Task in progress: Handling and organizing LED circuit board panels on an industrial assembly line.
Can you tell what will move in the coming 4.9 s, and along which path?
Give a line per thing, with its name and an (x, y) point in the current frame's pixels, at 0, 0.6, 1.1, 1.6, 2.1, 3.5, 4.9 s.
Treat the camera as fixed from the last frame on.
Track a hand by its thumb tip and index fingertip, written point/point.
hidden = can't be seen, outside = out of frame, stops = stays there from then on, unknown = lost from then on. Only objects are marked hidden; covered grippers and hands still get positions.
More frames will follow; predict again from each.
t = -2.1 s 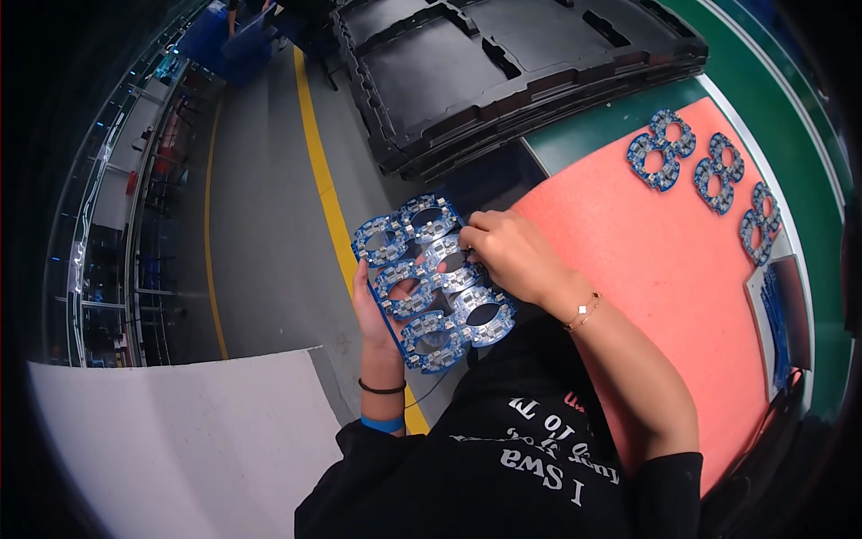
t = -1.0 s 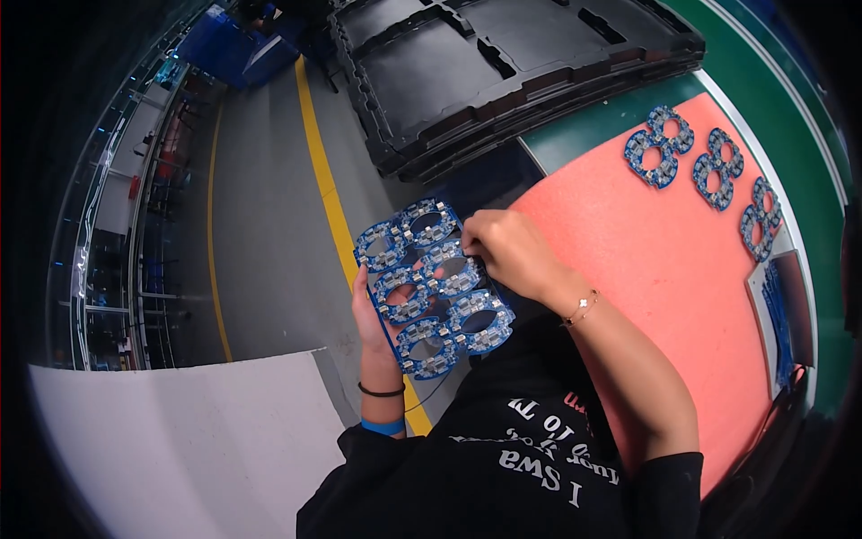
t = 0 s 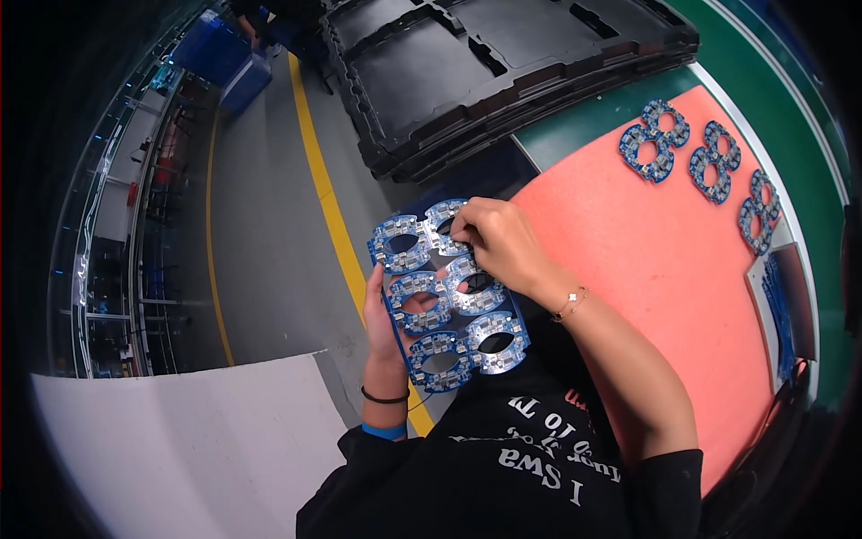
blue circuit board panel: (448, 295) (452, 306) (459, 305) (448, 302) (438, 306) (401, 306) (838, 289)
left hand: (383, 266)/(431, 247) (389, 274)/(437, 256) (396, 272)/(442, 257) (385, 274)/(428, 258) (373, 280)/(419, 261) (383, 304)/(389, 295) (815, 205)/(815, 211)
right hand: (465, 231)/(462, 228) (462, 221)/(459, 211) (460, 226)/(458, 221) (465, 215)/(459, 205) (470, 224)/(468, 217) (455, 244)/(449, 202) unknown

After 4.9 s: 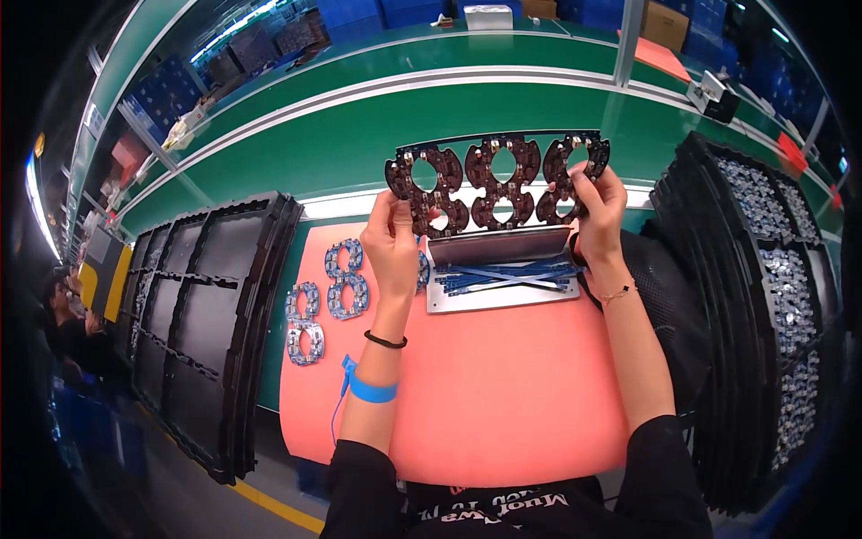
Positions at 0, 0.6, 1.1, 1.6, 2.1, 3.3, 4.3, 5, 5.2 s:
blue circuit board panel: (500, 183) (501, 190) (502, 190) (450, 167) (425, 163) (421, 160) (498, 188) (491, 176) (490, 188)
left hand: (403, 198)/(415, 195) (403, 204)/(414, 200) (404, 204)/(414, 196) (358, 205)/(371, 206) (345, 214)/(358, 217) (350, 220)/(364, 221) (397, 204)/(404, 194) (417, 182)/(427, 192) (425, 185)/(437, 203)
right hand: (576, 175)/(571, 176) (577, 178)/(572, 177) (577, 179)/(575, 180) (570, 190)/(570, 190) (581, 227)/(584, 222) (554, 236)/(556, 238) (571, 161)/(564, 156) (556, 139)/(545, 160) (536, 160)/(535, 176)

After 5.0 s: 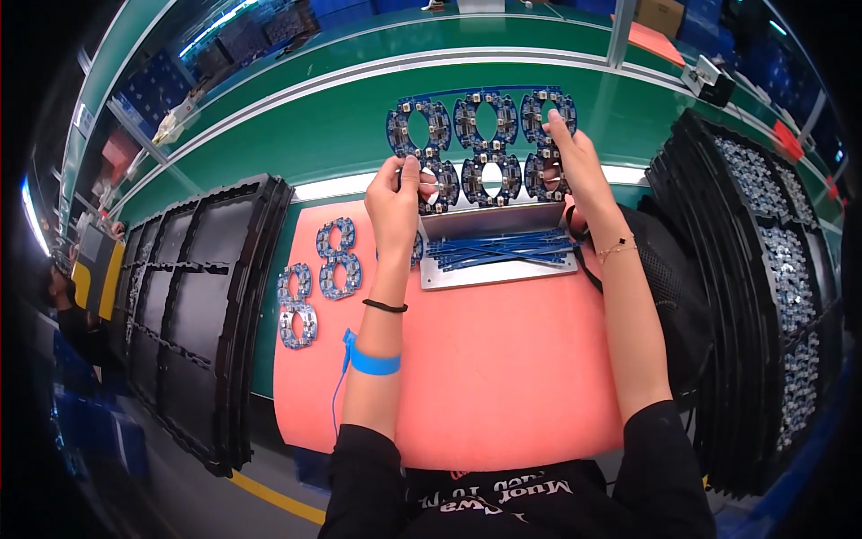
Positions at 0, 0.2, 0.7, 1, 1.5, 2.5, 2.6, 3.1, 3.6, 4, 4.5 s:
blue circuit board panel: (486, 150) (485, 163) (396, 97) (369, 85) (507, 191) (516, 142) (514, 145) (513, 147) (500, 161) (500, 160) hidden
left hand: (411, 157)/(421, 167) (419, 161)/(431, 180) (295, 134)/(326, 139) (265, 144)/(294, 141) (445, 138)/(450, 146) (438, 192)/(426, 181) (438, 194)/(424, 185) (437, 196)/(421, 187) (415, 196)/(402, 189) (422, 191)/(412, 186) (427, 179)/(429, 190)
right hand: (552, 113)/(541, 135) (531, 135)/(531, 152) (506, 165)/(496, 148) (447, 225)/(430, 213) (548, 125)/(553, 18) (594, 145)/(597, 130) (592, 149)/(595, 132) (593, 155)/(592, 131) (577, 181)/(567, 157) (566, 152)/(556, 150) (555, 147)/(568, 121)

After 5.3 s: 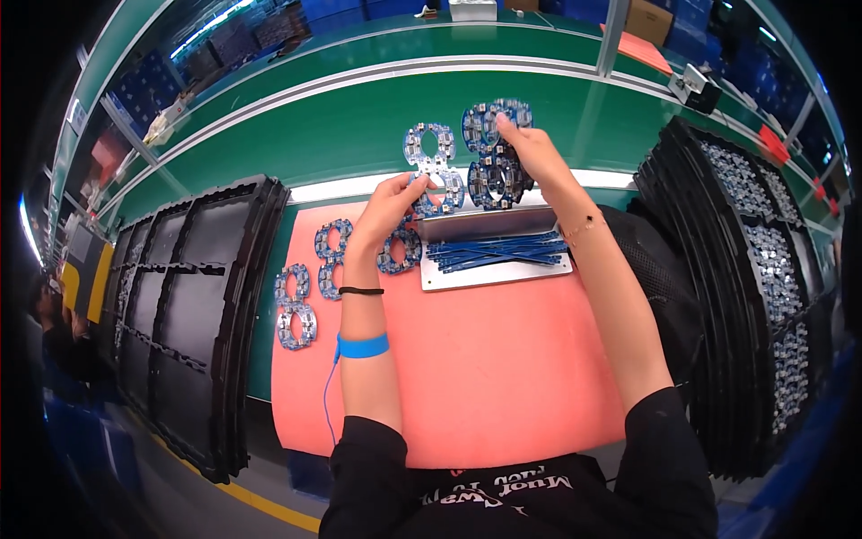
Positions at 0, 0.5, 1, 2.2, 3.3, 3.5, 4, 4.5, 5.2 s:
figure-eight circuit board: (432, 168) (372, 118) (352, 287) (371, 354) stops
figure-eight circuit board: (494, 162) (513, 141) (460, 367) stops
figure-eight circuit board: (501, 139) (522, 127) (463, 304) (476, 259) (441, 259) (439, 271) (451, 312) (477, 330) (476, 325)
left hand: (426, 179)/(435, 191) (360, 133)/(385, 136) (343, 307)/(351, 316) (478, 270)/(470, 259) (424, 236)/(432, 253) (423, 259)/(435, 239) (442, 305)/(453, 301) (486, 318)/(481, 333) (484, 303)/(487, 321)
right hand: (498, 116)/(491, 150) (536, 93)/(512, 114) (445, 313)/(476, 334) (462, 183)/(465, 197) (448, 175)/(451, 188) (443, 176)/(448, 233) (485, 290)/(493, 264) (522, 314)/(512, 286) (520, 299)/(440, 210)

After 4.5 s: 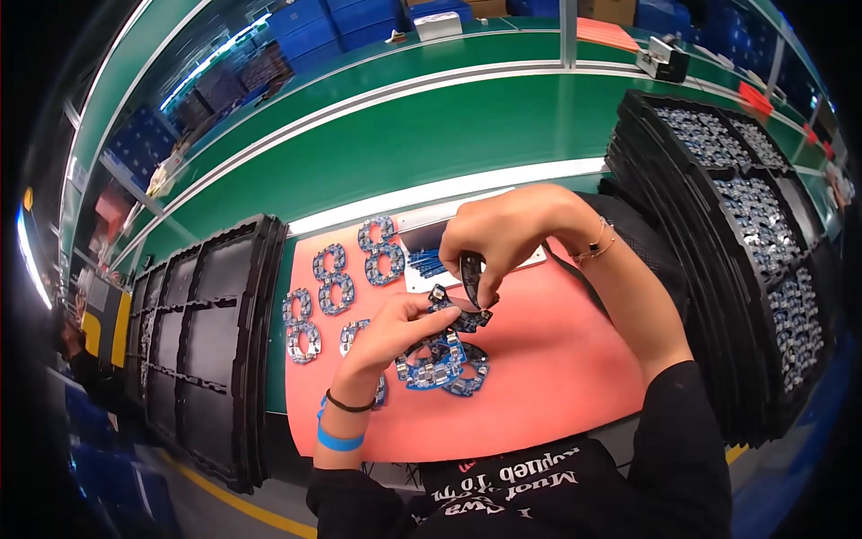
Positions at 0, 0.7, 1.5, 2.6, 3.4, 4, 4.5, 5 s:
figure-eight circuit board: (450, 323) (446, 318) (399, 342) (421, 335) (428, 343) (504, 315) (511, 309) (522, 276)
left hand: (456, 311)/(457, 327) (451, 298)/(460, 315) (397, 292)/(408, 310) (426, 315)/(448, 309) (438, 305)/(451, 311) (483, 278)/(490, 256) (454, 242)/(487, 284) (494, 254)/(486, 236)
right hand: (489, 303)/(476, 279) (484, 289)/(397, 221) (448, 304)/(445, 298) (802, 226)/(802, 222) (810, 237)/(798, 224) (735, 120)/(717, 123) (502, 283)/(518, 314) (528, 267)/(534, 271)

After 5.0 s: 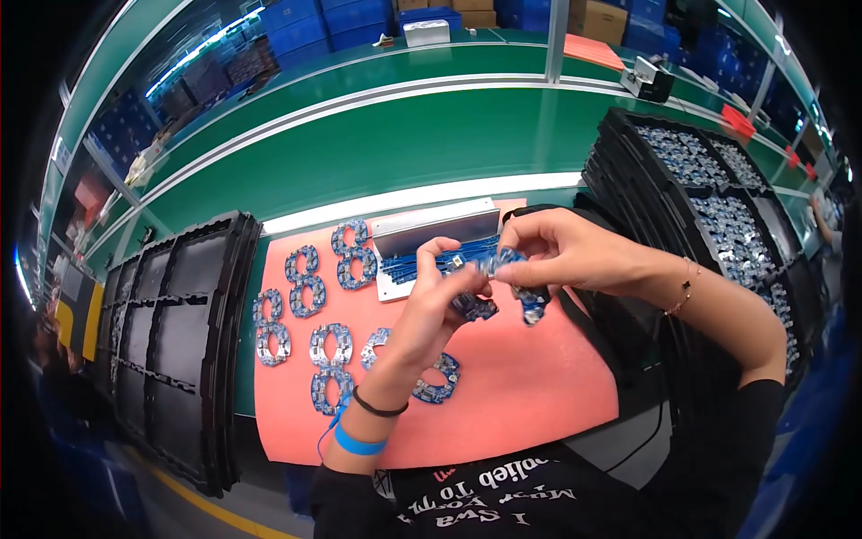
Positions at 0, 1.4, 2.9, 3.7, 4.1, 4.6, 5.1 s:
figure-eight circuit board: (496, 286) (488, 301) (762, 227) (762, 232) stops
left hand: (469, 263)/(461, 246) (499, 308)/(510, 265) (466, 316)/(494, 311) (455, 323)/(484, 312) (466, 322)/(489, 305) (464, 325)/(487, 307) (460, 326)/(486, 313)
right hand: (502, 277)/(508, 281) (535, 328)/(544, 326) (765, 220)/(757, 210) (765, 227)/(755, 217) (771, 234)/(760, 226) (770, 229)/(758, 219) (777, 245)/(761, 228)

